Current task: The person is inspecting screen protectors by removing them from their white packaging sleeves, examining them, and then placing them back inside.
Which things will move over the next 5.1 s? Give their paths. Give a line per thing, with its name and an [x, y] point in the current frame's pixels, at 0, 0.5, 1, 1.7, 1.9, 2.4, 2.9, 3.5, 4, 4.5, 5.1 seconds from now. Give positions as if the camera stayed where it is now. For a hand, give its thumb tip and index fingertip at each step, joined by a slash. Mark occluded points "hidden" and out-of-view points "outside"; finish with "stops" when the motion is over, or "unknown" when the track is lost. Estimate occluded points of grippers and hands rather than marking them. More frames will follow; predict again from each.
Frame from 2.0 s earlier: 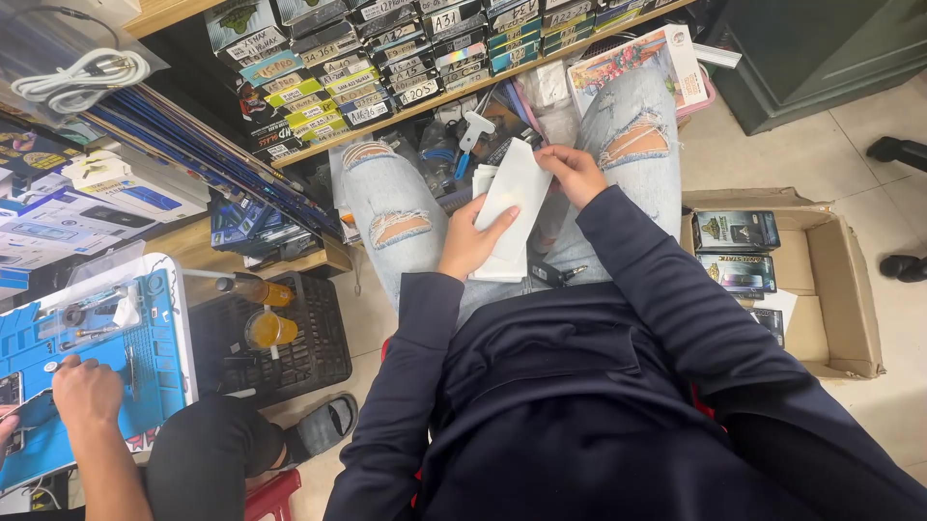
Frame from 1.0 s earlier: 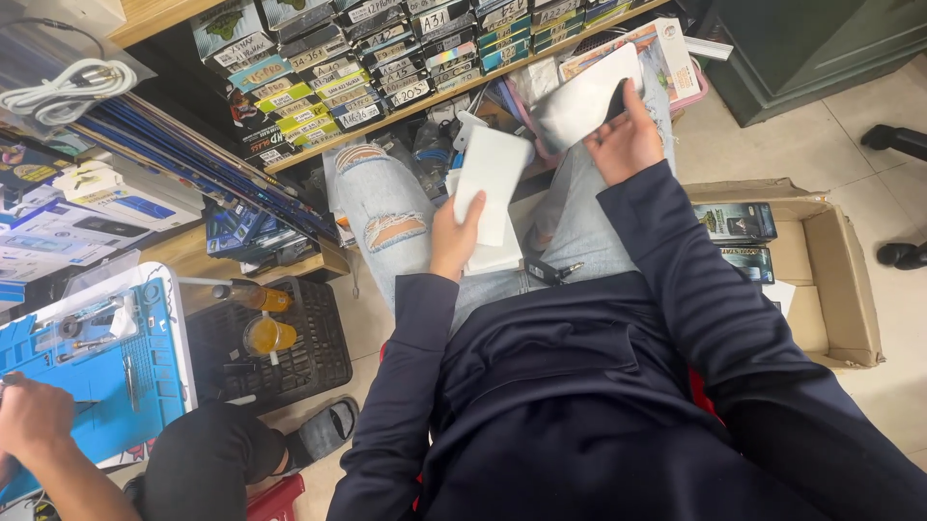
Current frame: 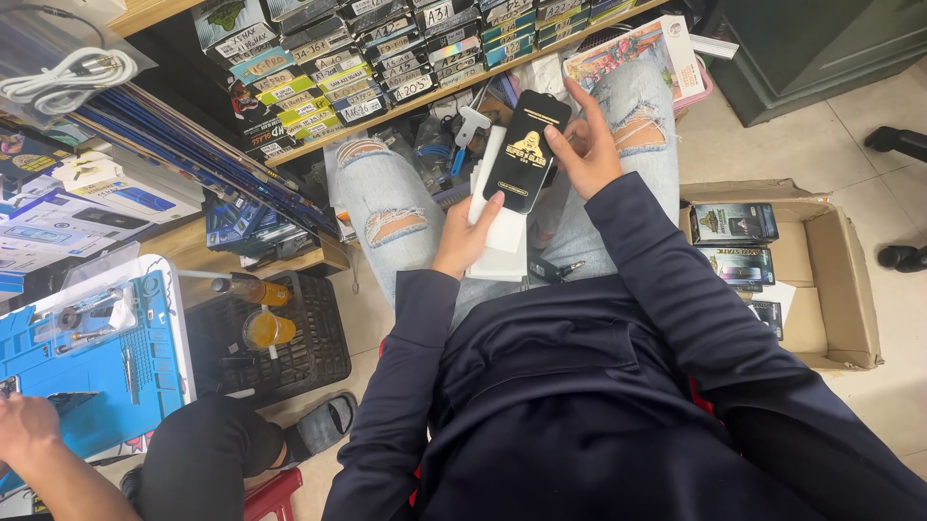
black screen protector with gold gorilla logo: [527, 151] [503, 141] [493, 138] [514, 146] [523, 148] [512, 146] [516, 147] [526, 152] [521, 148] [531, 159] [513, 147]
left hand: [500, 196]/[506, 207] [489, 187]/[493, 206] [484, 183]/[490, 195] [500, 184]/[503, 205] [502, 191]/[504, 210] [498, 187]/[502, 208] [498, 188]/[501, 209] [507, 191]/[506, 218] [498, 194]/[497, 216] [510, 197]/[507, 223] [498, 186]/[501, 210]
right hand: [549, 130]/[569, 80] [512, 169]/[496, 134] [506, 209]/[482, 188] [546, 133]/[526, 129] [554, 123]/[543, 96] [512, 179]/[494, 147] [522, 168]/[503, 164] [531, 142]/[526, 105] [517, 188]/[495, 175] [549, 126]/[537, 98] [506, 184]/[490, 150]

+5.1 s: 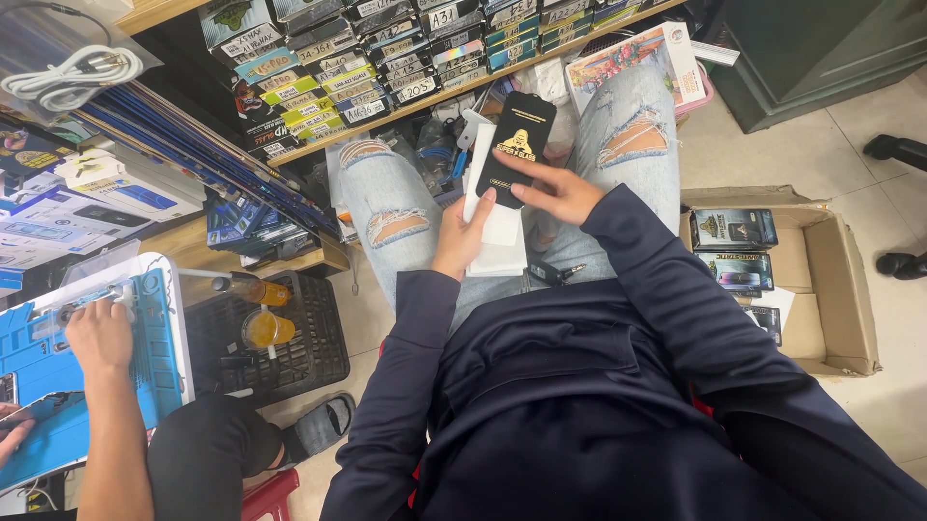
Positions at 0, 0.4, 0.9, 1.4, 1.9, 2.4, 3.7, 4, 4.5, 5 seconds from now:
black screen protector with gold gorilla logo: [516, 149] [511, 145] [524, 151] [511, 145] [499, 140] [500, 139] [512, 147] [512, 147] [525, 152] [527, 155]
right hand: [509, 186]/[493, 153] [518, 190]/[495, 182] [555, 129]/[544, 104] [520, 168]/[505, 139] [517, 194]/[495, 198] [521, 168]/[522, 214] [509, 189]/[493, 158] [508, 204]/[487, 183] [532, 145]/[512, 137] [554, 128]/[550, 93]

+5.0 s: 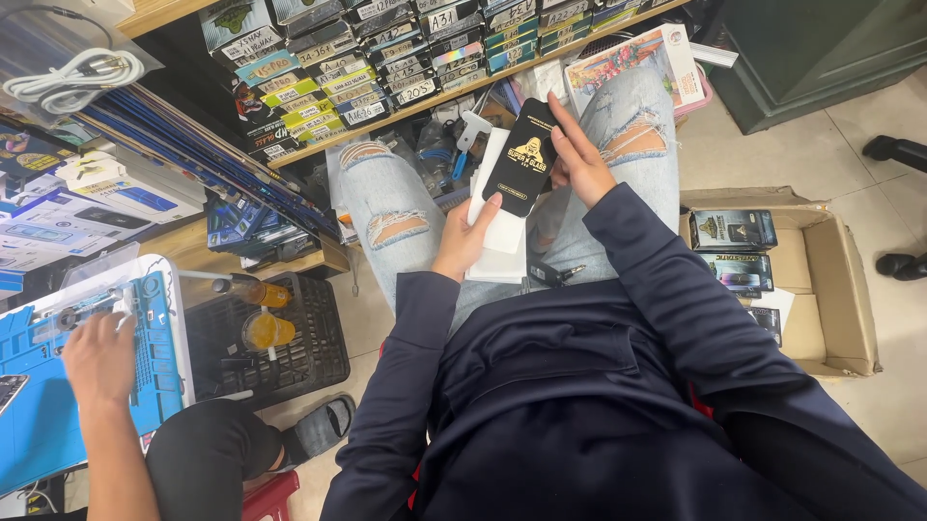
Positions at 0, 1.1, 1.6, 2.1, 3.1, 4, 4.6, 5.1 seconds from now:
black screen protector with gold gorilla logo: [527, 156] [496, 140] [507, 144] [524, 153] [528, 157] [539, 155] [557, 130] [558, 123]
white packaging sleeve: [488, 185] [485, 205] [488, 208] [485, 185] [489, 188] [508, 210] [506, 228] [513, 232]
stack of white packaging sleeves: [498, 265] [495, 253] [496, 257] [498, 263] [499, 266] [500, 267] [474, 187] [482, 185]
left hand: [497, 196]/[500, 217] [486, 187]/[490, 198] [493, 186]/[497, 203] [496, 195]/[505, 208] [505, 197]/[503, 220] [504, 190]/[514, 201] [499, 191]/[498, 188] [505, 197]/[509, 196]
right hand: [553, 129]/[550, 95] [514, 207]/[492, 204] [530, 162]/[510, 163] [549, 136]/[552, 92] [532, 159]/[514, 148] [537, 144]/[537, 137] [562, 122]/[563, 120] [564, 119]/[570, 118]

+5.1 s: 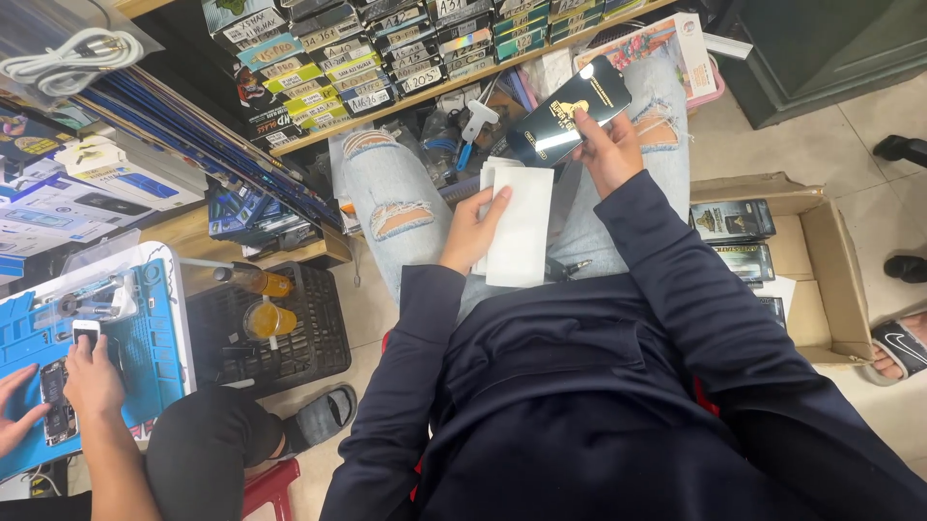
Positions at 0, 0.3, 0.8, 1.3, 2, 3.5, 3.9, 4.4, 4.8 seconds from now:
black screen protector with gold gorilla logo: [568, 114] [558, 126] [538, 153] hidden hidden hidden hidden hidden hidden
white packaging sleeve: [519, 226] [516, 228] [516, 229] [509, 222] [529, 163] [770, 298] [745, 301] stops
stack of white packaging sleeves: [488, 177] [488, 175] [489, 176] [478, 168] [502, 245] [509, 207] [495, 210] [494, 210] [495, 260]
black screen protector with gold warrior print: hidden hidden hidden hidden hidden hidden hidden [502, 153] [532, 149]
left hand: [512, 190]/[516, 188] [513, 188]/[517, 186] [507, 191]/[521, 194] [503, 178]/[508, 181] [506, 185]/[511, 190] [503, 186]/[513, 179] [489, 194]/[494, 178] [505, 193]/[491, 172] [513, 196]/[493, 173]
right hand: [574, 110]/[580, 110] [560, 122]/[564, 117] [550, 140]/[560, 105] [527, 185]/[520, 163] [536, 170]/[527, 140] [721, 332]/[723, 349] [736, 264]/[757, 263] [517, 145]/[525, 136] [526, 152]/[526, 148]

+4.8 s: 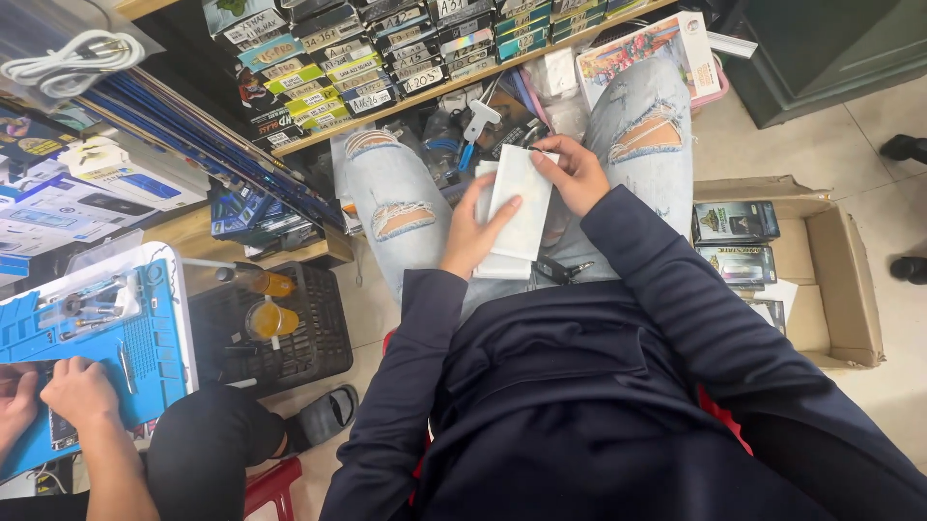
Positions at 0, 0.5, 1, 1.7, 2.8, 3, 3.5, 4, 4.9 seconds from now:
black screen protector with gold warrior print: [540, 151] [547, 153] [563, 129] [542, 152] [489, 137] [501, 141] [523, 149] [517, 143] [509, 140]
white packaging sleeve: [520, 203] [527, 207] [521, 205] [520, 222] [493, 213] [497, 219] stops
left hand: [521, 198]/[501, 175] [541, 214]/[527, 200] [525, 202]/[519, 199] [514, 198]/[524, 197] [492, 186]/[495, 192] [498, 187]/[501, 192] [517, 196]/[518, 197] [507, 192]/[509, 192] [503, 189]/[508, 192]
right hand: [534, 154]/[533, 150] [549, 140]/[546, 141] [583, 116]/[584, 127] [560, 131]/[554, 140] [503, 201]/[481, 177] [516, 184]/[498, 180] [549, 137]/[550, 98] [523, 177]/[508, 172] [515, 196]/[495, 183]

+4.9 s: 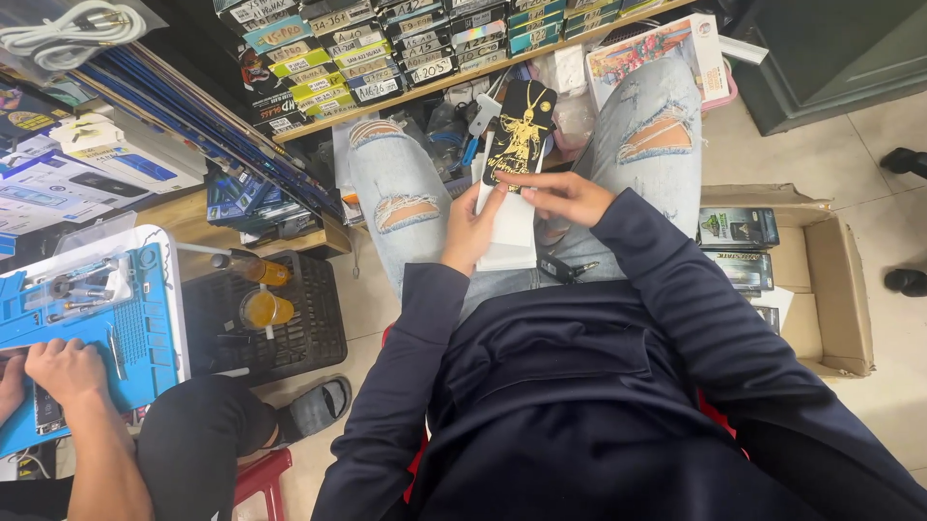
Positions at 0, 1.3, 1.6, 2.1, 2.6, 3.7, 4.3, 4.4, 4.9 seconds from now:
black screen protector with gold warrior print: [519, 135] [533, 142] [541, 153] [543, 149] [543, 152] [527, 138] [533, 141] [527, 139] [522, 134]
left hand: [511, 184]/[515, 187] [523, 190]/[524, 192] [532, 196]/[533, 196] [527, 194]/[528, 193] [533, 195]/[534, 199] [517, 187]/[520, 189] [525, 192]/[526, 196] [524, 188]/[524, 193] [507, 186]/[512, 184]
right hand: [522, 191]/[502, 178] [537, 158]/[518, 153] [567, 126]/[559, 93] [528, 165]/[512, 147] [546, 140]/[551, 99] [532, 179]/[517, 152] [562, 134]/[571, 88] [555, 139]/[554, 98] [567, 130]/[575, 85]

